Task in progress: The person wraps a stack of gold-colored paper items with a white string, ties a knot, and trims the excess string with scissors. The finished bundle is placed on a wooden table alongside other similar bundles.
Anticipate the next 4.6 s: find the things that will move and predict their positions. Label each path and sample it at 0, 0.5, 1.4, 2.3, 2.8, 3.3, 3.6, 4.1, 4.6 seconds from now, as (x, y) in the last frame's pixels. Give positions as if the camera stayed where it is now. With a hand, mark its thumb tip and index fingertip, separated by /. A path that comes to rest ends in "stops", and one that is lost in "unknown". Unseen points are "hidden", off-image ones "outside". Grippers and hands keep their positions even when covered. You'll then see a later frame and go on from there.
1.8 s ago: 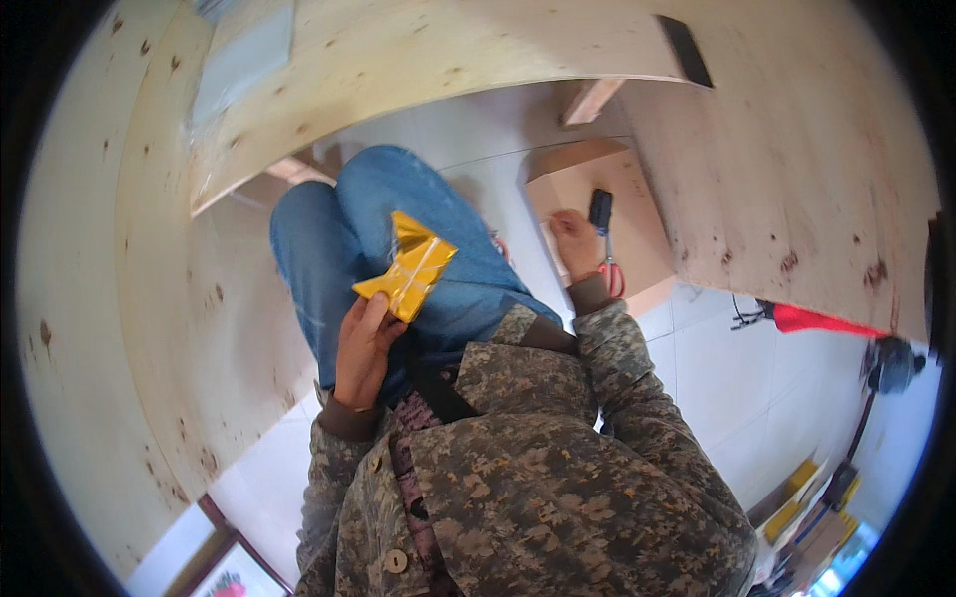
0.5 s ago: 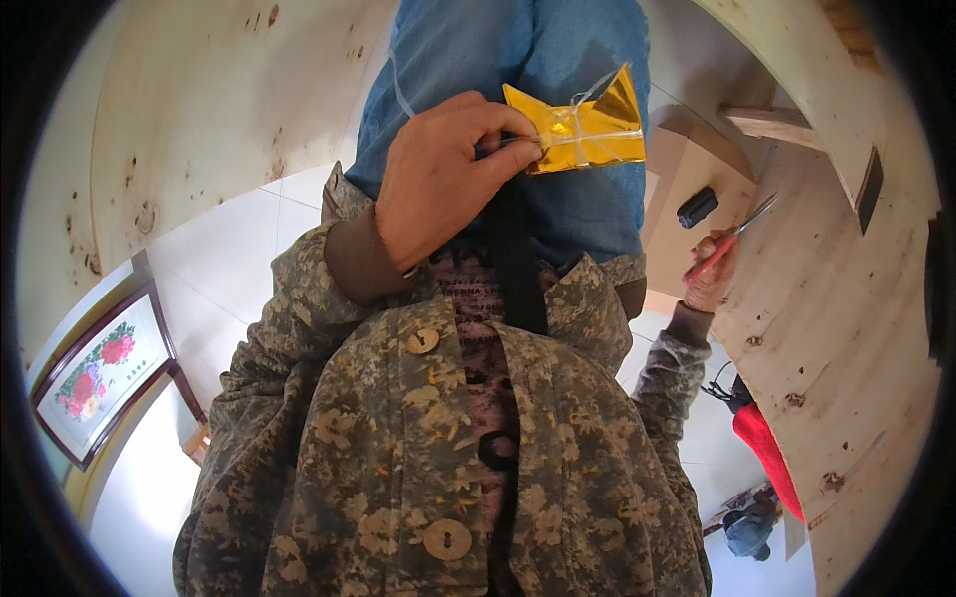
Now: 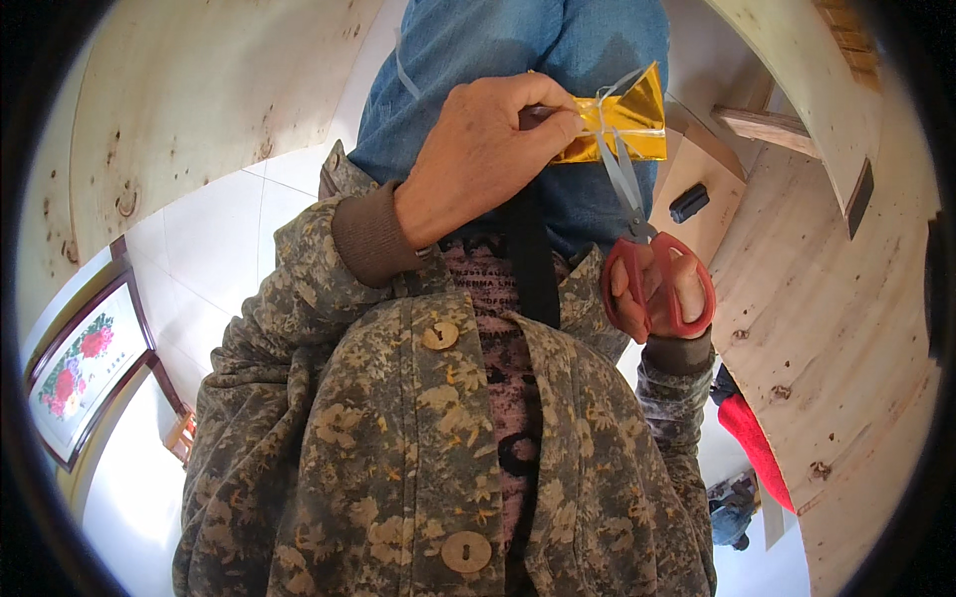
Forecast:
red-handled scissors: (644, 239) (641, 221) (640, 213) (657, 208) (658, 209) (661, 207) (662, 209) (664, 220) (669, 224)
long white string offcut: (405, 72) (405, 82) (406, 81) outside outside outside hidden hidden hidden
left hand: (573, 121)/(564, 119) (580, 135)/(568, 131) (589, 143)/(579, 138) unknown
right hand: (707, 250)/(612, 287) (697, 223)/(607, 266) (693, 220)/(604, 259) (698, 226)/(610, 256) (688, 232)/(606, 259) (695, 231)/(613, 260) (704, 231)/(614, 259) (715, 243)/(615, 262) (713, 240)/(617, 260)

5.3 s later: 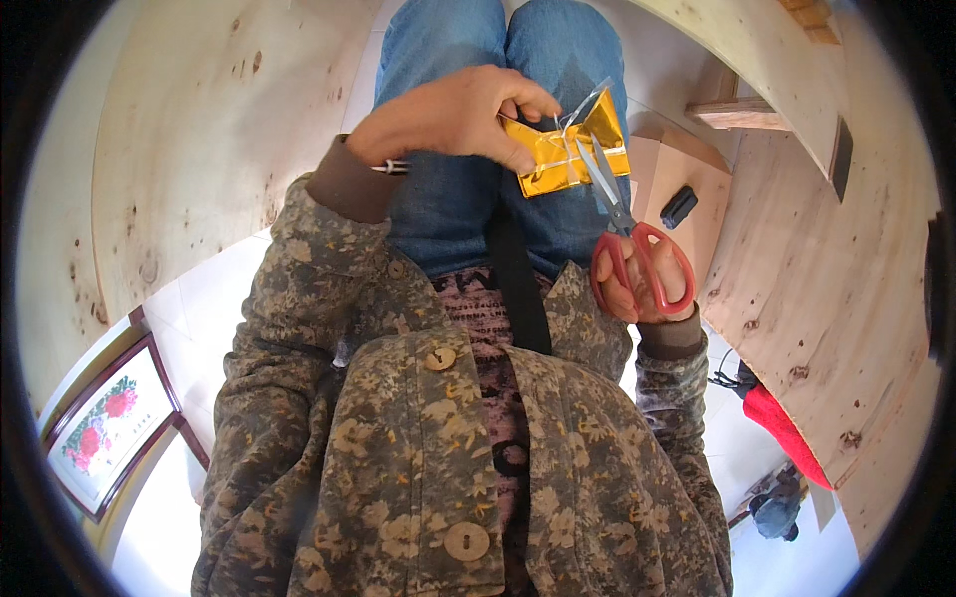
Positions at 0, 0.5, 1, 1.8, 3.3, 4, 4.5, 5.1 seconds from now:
red-handled scissors: (629, 233) (628, 230) (628, 232) (623, 228) (622, 226) (622, 228) (602, 229) (582, 215)
short white string offcut: (586, 104) (587, 108) (586, 109) (561, 99) (585, 102) (568, 125) (557, 133) (555, 131)
left hand: (532, 156)/(552, 119) (533, 164)/(553, 134) (568, 139)/(567, 124) (560, 112)/(555, 111) (567, 128)/(566, 120) (564, 116)/(559, 111) (555, 117)/(551, 116) (549, 129)/(544, 120)
right hand: (682, 234)/(599, 276) (684, 234)/(599, 273) (681, 236)/(597, 275) (670, 230)/(595, 275) (668, 228)/(595, 273) (670, 230)/(594, 274) (656, 229)/(575, 283) (620, 214)/(548, 266)

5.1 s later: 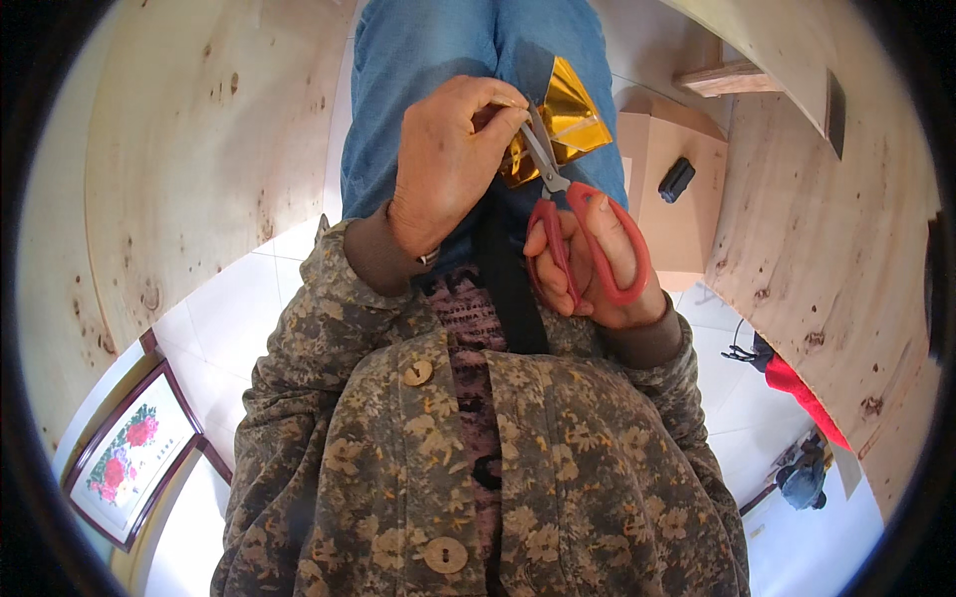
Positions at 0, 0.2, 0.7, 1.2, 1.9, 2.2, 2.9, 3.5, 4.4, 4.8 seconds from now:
left hand: (522, 110)/(516, 102) (515, 115)/(512, 104) (504, 117)/(501, 110) (502, 118)/(501, 112) (506, 117)/(506, 111) (508, 115)/(506, 110) (516, 124)/(514, 115) (513, 130)/(507, 124) stops
right hand: (604, 189)/(536, 251) (593, 185)/(531, 244) (585, 189)/(532, 245) (578, 187)/(534, 243) (574, 190)/(535, 245) (569, 188)/(527, 241) (579, 202)/(531, 247) (570, 226)/(542, 262) (554, 221)/(541, 256) (553, 211)/(540, 250)

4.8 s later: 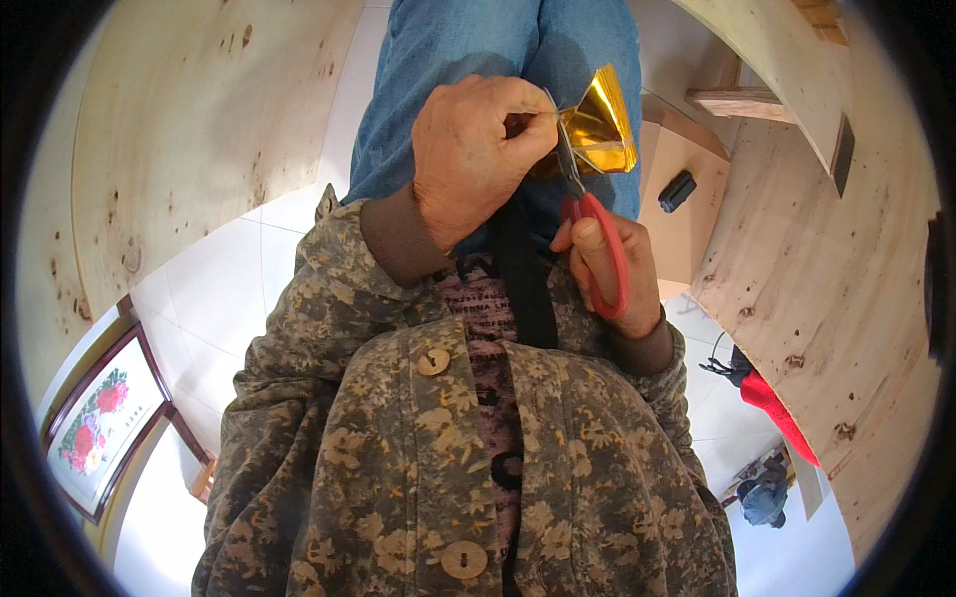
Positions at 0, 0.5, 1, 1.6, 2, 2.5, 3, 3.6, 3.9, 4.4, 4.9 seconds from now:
tied bundle of gold paper: (587, 131) (586, 136) (555, 132) (555, 132) (555, 132) (529, 134) (529, 129) (523, 84) outside (682, 29) (720, 79)
red-handled scissors: (581, 200) (575, 194) (670, 215) (657, 240) (654, 241) (652, 249) (651, 237) (733, 275) stops
short white string offcut: (553, 110) (541, 133) outside outside hidden hidden hidden hidden hidden hidden hidden
left hand: (550, 118)/(545, 113) (551, 136)/(546, 133) outside outside unknown
right hand: (580, 210)/(555, 246) (569, 217)/(552, 233) (672, 203)/(671, 201) (649, 231)/(660, 244) (645, 228)/(652, 239) (651, 235)/(653, 249) (641, 225)/(645, 230) (704, 96)/(639, 60) (803, 83)/outside (913, 185)/outside (919, 216)/(782, 6)

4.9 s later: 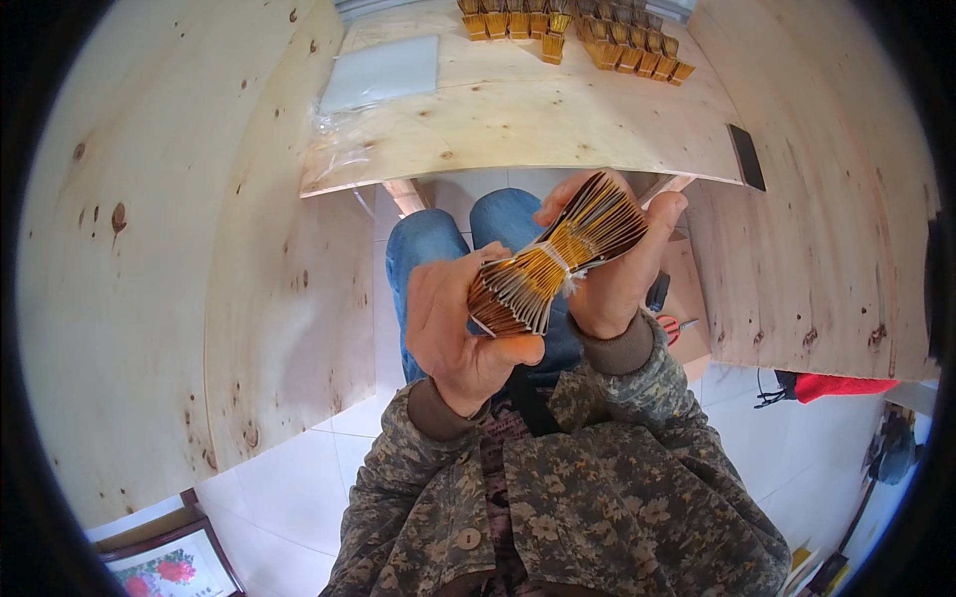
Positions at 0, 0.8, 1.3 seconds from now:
tied bundle of gold paper: (556, 257) (580, 264) (558, 222)
left hand: (550, 352)/(484, 251) (568, 338)/(505, 250) (571, 306)/(500, 217)
right hand: (695, 203)/(570, 192) (715, 195)/(603, 203) (649, 164)/(587, 151)

